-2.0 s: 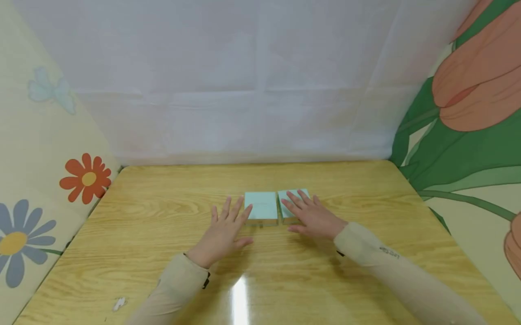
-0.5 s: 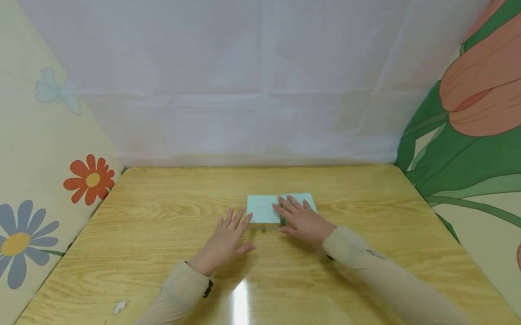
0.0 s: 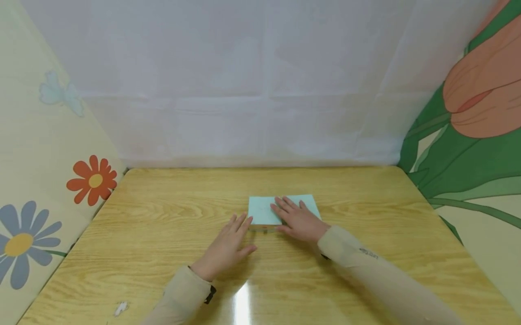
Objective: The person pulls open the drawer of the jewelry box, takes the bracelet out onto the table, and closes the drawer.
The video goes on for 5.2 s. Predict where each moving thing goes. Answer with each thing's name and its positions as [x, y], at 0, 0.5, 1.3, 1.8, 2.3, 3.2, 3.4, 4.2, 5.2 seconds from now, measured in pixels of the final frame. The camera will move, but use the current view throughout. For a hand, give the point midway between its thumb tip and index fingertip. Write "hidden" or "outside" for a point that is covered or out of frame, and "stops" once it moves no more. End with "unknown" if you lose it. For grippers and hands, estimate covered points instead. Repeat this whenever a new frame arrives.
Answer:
left hand: [255, 234] [252, 233] [262, 237] [269, 234] [272, 232] [274, 237] [274, 238] [273, 241] [273, 248]

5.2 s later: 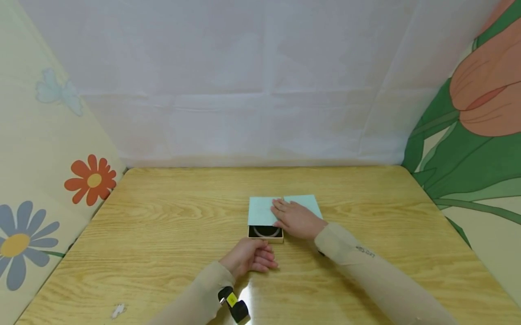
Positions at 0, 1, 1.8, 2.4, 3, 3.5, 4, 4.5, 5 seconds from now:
left hand: [273, 250] [273, 255] [274, 257] [274, 258] [274, 260] [274, 261] [274, 263] [275, 266] [278, 264]

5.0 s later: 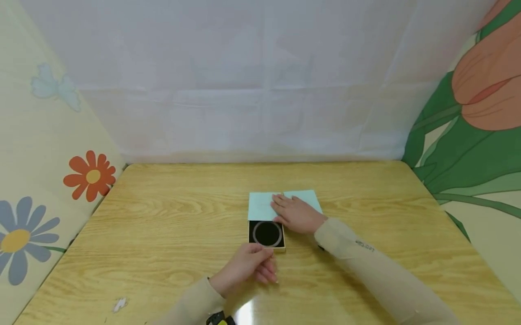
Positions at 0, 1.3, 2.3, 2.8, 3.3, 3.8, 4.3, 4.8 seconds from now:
pale pink bangle bracelet: [267, 234] [268, 233] [265, 231] [264, 228] [259, 228] [258, 226] [253, 222] [249, 222]
left hand: [278, 260] [281, 244] [275, 242] [268, 237] [259, 229] [254, 225] [247, 224] [242, 225]

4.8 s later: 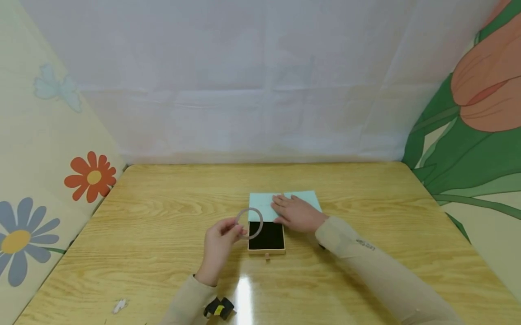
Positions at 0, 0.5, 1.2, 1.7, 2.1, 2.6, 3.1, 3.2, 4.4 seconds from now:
pale pink bangle bracelet: [249, 223] [244, 220] [236, 215] [231, 212] [229, 212] stops
left hand: [242, 225] [236, 224] [229, 221] [226, 219] [224, 218] [223, 215] stops

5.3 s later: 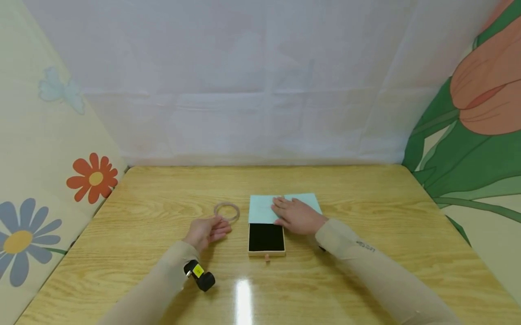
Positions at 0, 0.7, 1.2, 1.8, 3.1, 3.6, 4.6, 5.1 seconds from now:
left hand: [224, 220] [223, 224] [222, 224] [220, 228] [246, 252] [254, 260] [272, 269] [275, 266]

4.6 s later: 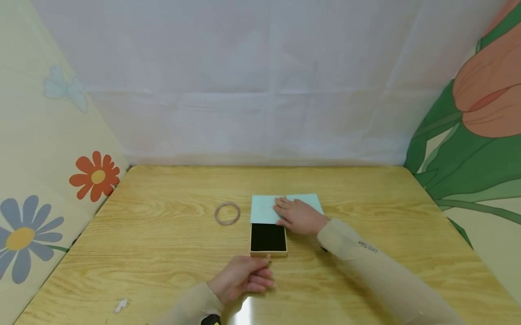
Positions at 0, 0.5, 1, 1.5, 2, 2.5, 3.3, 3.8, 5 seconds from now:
left hand: [273, 269] [277, 266] [279, 265] [281, 263] [280, 261] [280, 256] [278, 247] [278, 246] [277, 243]

